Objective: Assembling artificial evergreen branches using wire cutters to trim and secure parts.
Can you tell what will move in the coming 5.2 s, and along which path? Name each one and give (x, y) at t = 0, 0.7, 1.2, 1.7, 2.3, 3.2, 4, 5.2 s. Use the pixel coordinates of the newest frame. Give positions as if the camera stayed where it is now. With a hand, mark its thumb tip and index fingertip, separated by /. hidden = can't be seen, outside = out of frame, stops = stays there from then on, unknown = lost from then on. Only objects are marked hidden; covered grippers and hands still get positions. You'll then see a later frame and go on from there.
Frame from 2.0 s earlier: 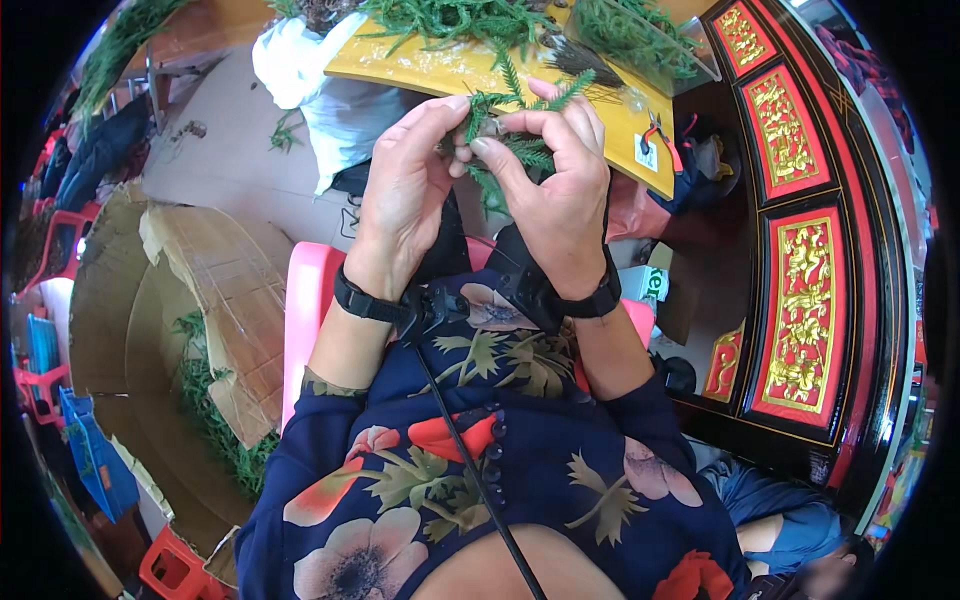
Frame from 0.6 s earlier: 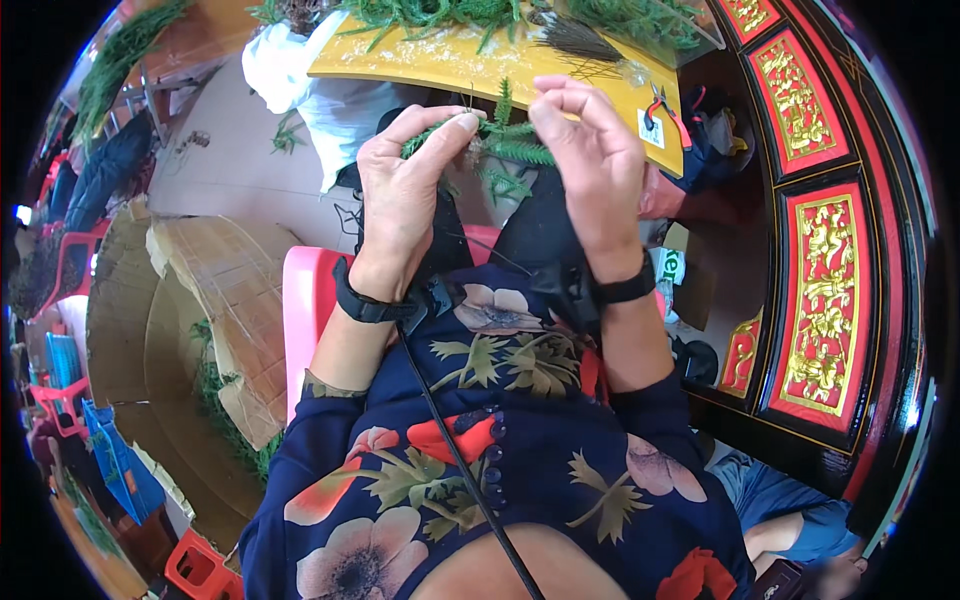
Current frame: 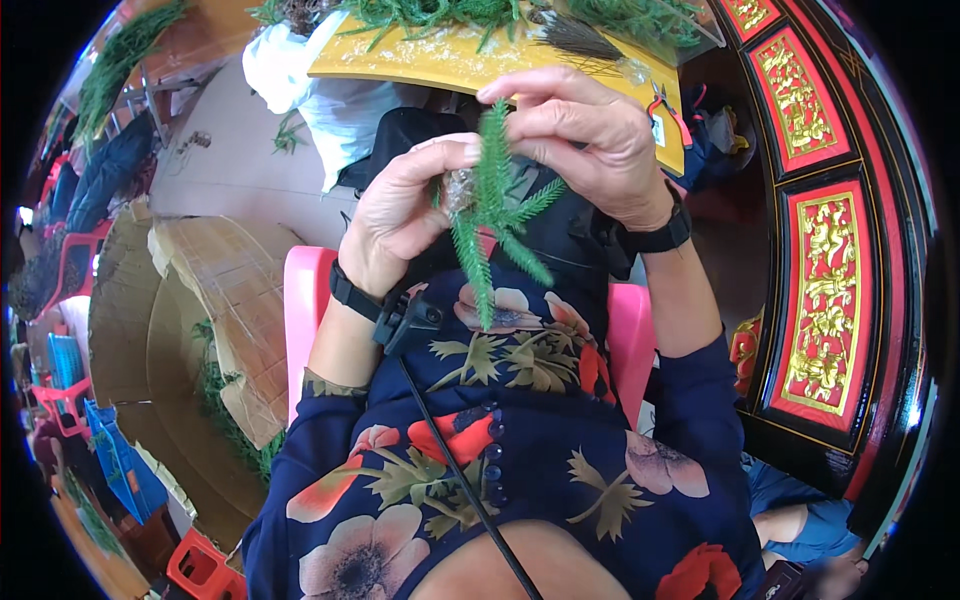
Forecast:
evergreen sprig with pine cone: (486, 198) (492, 194) (482, 213) (485, 205) (490, 199) (500, 185) (493, 197) (477, 160)
left hand: (462, 149)/(484, 144) (491, 159)/(500, 154) (486, 159)/(500, 166) (476, 154)/(491, 156) (483, 151)/(497, 151) (490, 162)/(501, 163) (489, 157)/(494, 161) (465, 133)/(470, 125)
right hand: (514, 143)/(500, 131) (532, 153)/(515, 131) (524, 151)/(506, 137) (537, 150)/(519, 128) (531, 150)/(512, 117) (527, 167)/(514, 147) (526, 144)/(519, 135) (640, 122)/(663, 116)

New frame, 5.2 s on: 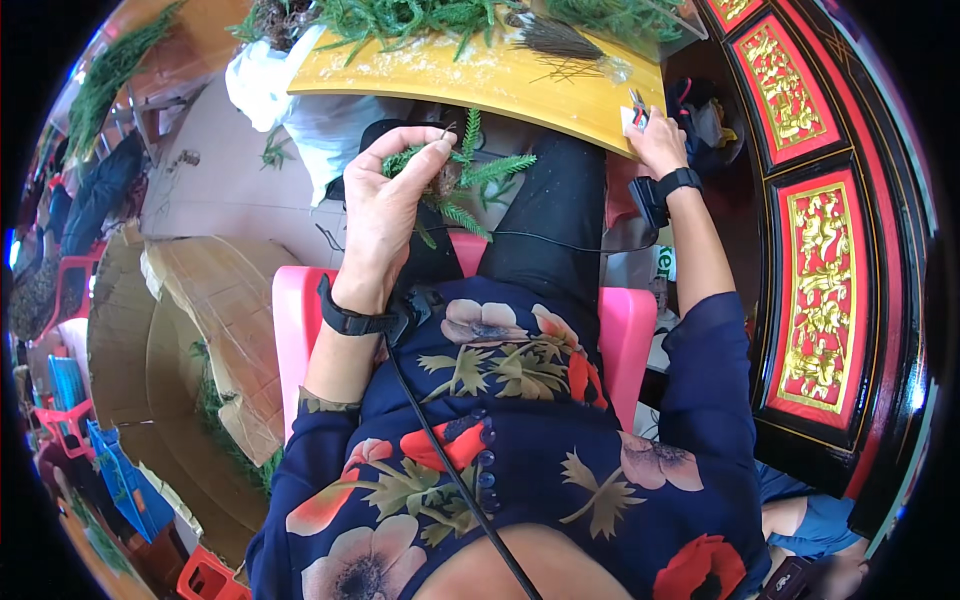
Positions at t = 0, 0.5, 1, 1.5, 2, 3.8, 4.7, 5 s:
evergreen sprig with pine cone: (458, 172) (448, 161) (453, 182) (451, 217) (463, 194) hidden (439, 180) (435, 175)
red and black wire cutter pliers: (641, 111) (589, 100) (505, 169) (507, 158) (520, 149) (501, 168) (475, 140) (464, 133)
left hand: (444, 145)/(449, 136) (433, 142)/(432, 140) (444, 151)/(451, 145) (445, 157)/(460, 159) (459, 158)/(466, 148) unknown
right hand: (626, 121)/(649, 114) (589, 128)/(592, 109) (515, 193)/(517, 167) (524, 178)/(512, 144) (525, 185)/(525, 175) (503, 201)/(512, 186) (509, 141)/(513, 132) (499, 130)/(501, 110)

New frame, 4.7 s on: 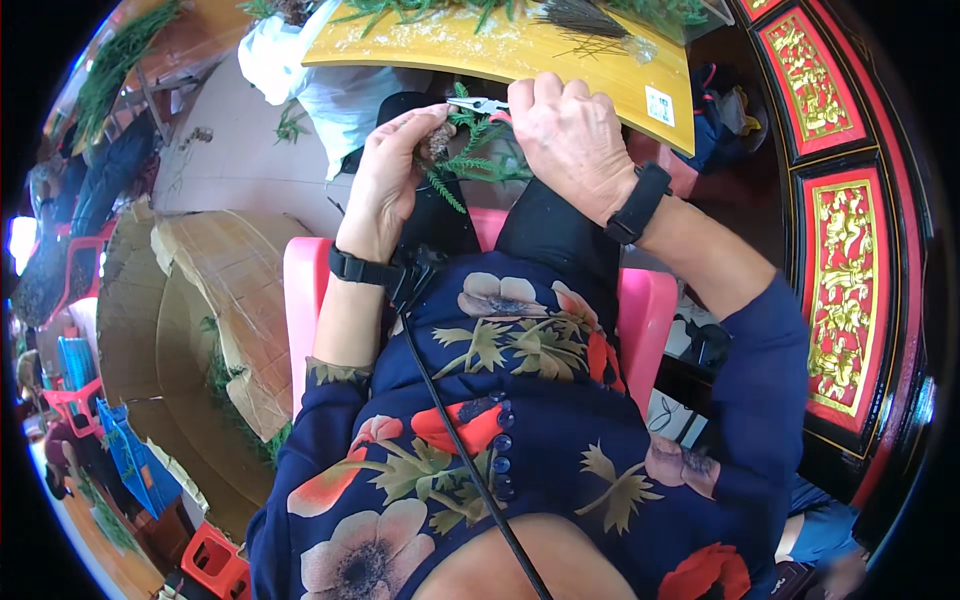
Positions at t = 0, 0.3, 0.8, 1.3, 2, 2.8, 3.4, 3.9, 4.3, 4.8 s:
evergreen sprig with pine cone: (459, 150) (456, 146) (458, 132) (464, 138) (461, 149) (473, 158) (469, 165) (467, 157) (472, 154) (496, 30)
red and black wire cutter pliers: (498, 109) (486, 102) (495, 101) (500, 113) (496, 117) (517, 118) (514, 125) (510, 119) (510, 116) (571, 21)
left hand: (440, 111)/(453, 107) (433, 112)/(444, 106) (443, 107)/(447, 90) (446, 108)/(450, 97) (445, 107)/(454, 101) (458, 112)/(473, 107) (455, 116)/(476, 110) (456, 112)/(481, 103) (465, 127)/(470, 109) (460, 118)/(431, 83)
right hand: (533, 113)/(537, 104) (523, 100)/(526, 81) (525, 138)/(512, 123) (529, 159)/(513, 158) (529, 150)/(535, 141) (526, 158)/(525, 159) (540, 154)/(545, 139) (533, 146)/(537, 143) (535, 147)/(540, 141) (578, 50)/(582, 60)

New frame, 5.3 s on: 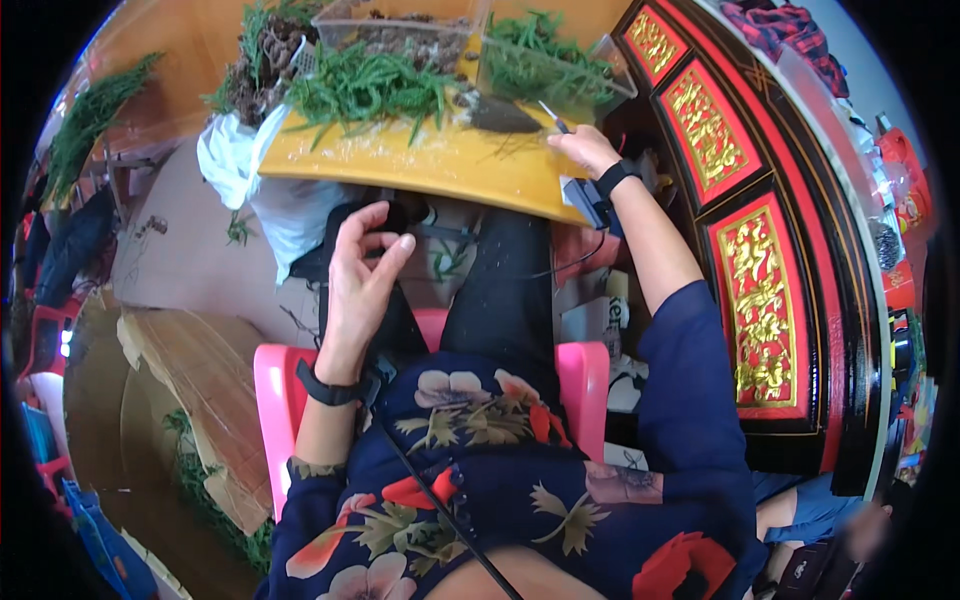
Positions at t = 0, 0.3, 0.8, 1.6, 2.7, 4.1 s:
red and black wire cutter pliers: (562, 127) (563, 156) (553, 151) hidden (555, 161) (555, 161)
small brown pine cone: hidden hidden hidden hidden (461, 89) (398, 227)
left hand: (410, 241)/(387, 206) (385, 223)/(365, 197) (401, 249)/(388, 221) (419, 248)/(411, 224) (453, 104)/(458, 98) (371, 225)/(376, 213)
right hand: (548, 138)/(560, 147) (552, 162)/(576, 155) (539, 154)/(561, 138) (505, 135)/(508, 135) (506, 154)/(504, 156) (504, 115)/(504, 113)

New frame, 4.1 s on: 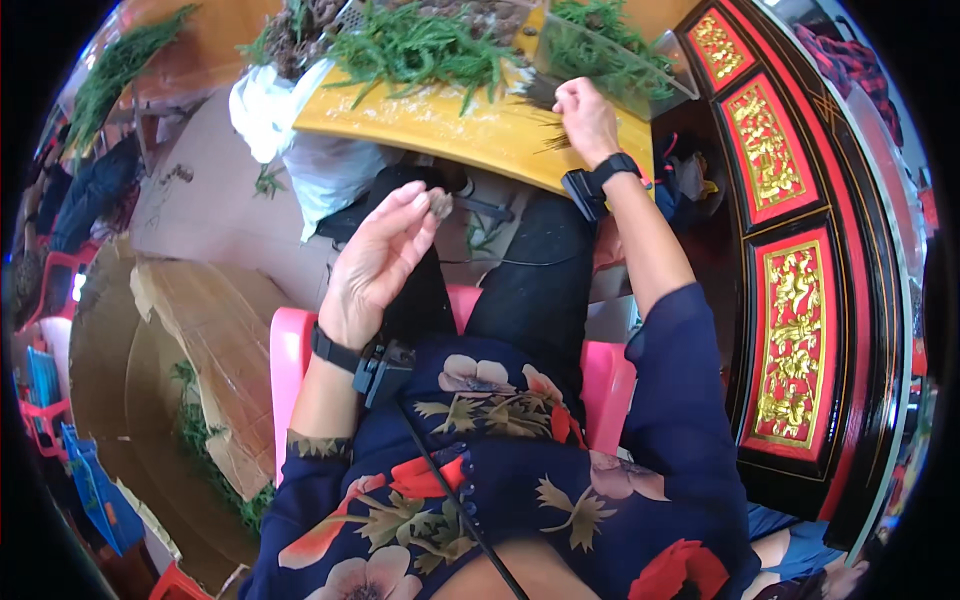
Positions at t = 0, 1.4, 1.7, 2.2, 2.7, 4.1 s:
small brown pine cone: (439, 202) (460, 207) (456, 201) (458, 204) (461, 202) (451, 206)
left hand: (411, 198)/(417, 185) (437, 208)/(457, 188) (433, 206)/(457, 183) (438, 205)/(458, 183) (447, 204)/(456, 184) (431, 199)/(445, 185)
right hand: (557, 98)/(557, 96) (484, 218)/(487, 214) (483, 220)/(487, 215) (488, 220)/(492, 214) (488, 215)/(495, 210) (485, 222)/(492, 218)

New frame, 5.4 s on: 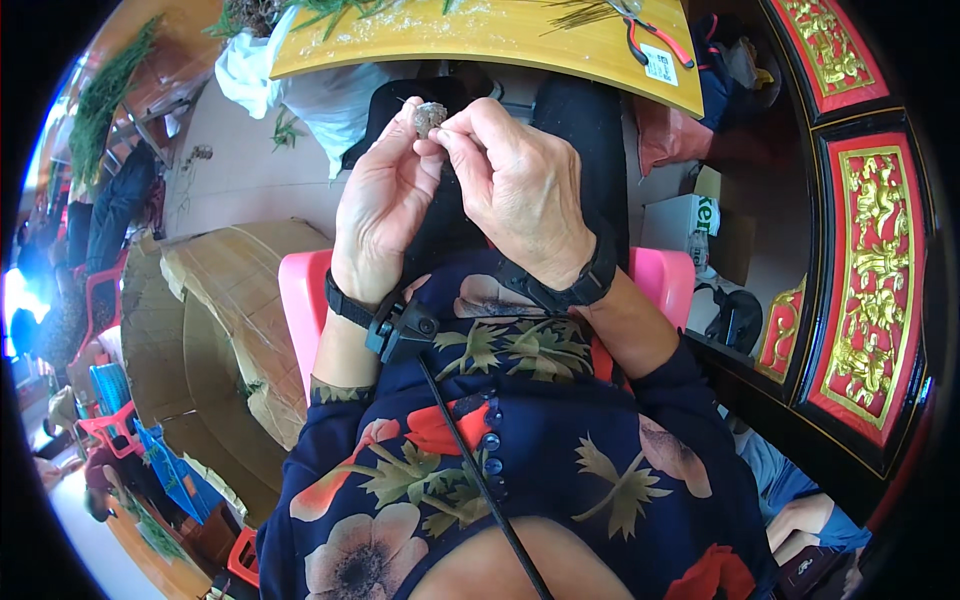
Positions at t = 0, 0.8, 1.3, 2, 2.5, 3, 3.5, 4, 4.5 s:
small brown pine cone: (429, 118) (426, 123) (436, 125) (440, 119) (456, 119) (472, 148) (472, 156) (458, 147) (459, 137)
thin brown wire piece: (437, 130) (440, 132) (454, 131) (428, 106) (437, 105) (454, 119) (472, 113) (472, 107) (475, 106)
left hand: (401, 115)/(417, 101) (404, 120)/(421, 117) (410, 118)/(430, 114) (408, 111)/(424, 101) (425, 104)/(441, 106) (455, 126)/(464, 132) (472, 133)/(461, 118) (454, 126)/(437, 94) (455, 127)/(472, 137)
right hand: (456, 134)/(462, 133) (457, 144)/(469, 149) (474, 132)/(481, 132) (478, 124)/(481, 118) (499, 111)/(499, 107) (513, 121)/(512, 114) (494, 121)/(492, 125) (476, 114)/(465, 122) (481, 114)/(479, 115)

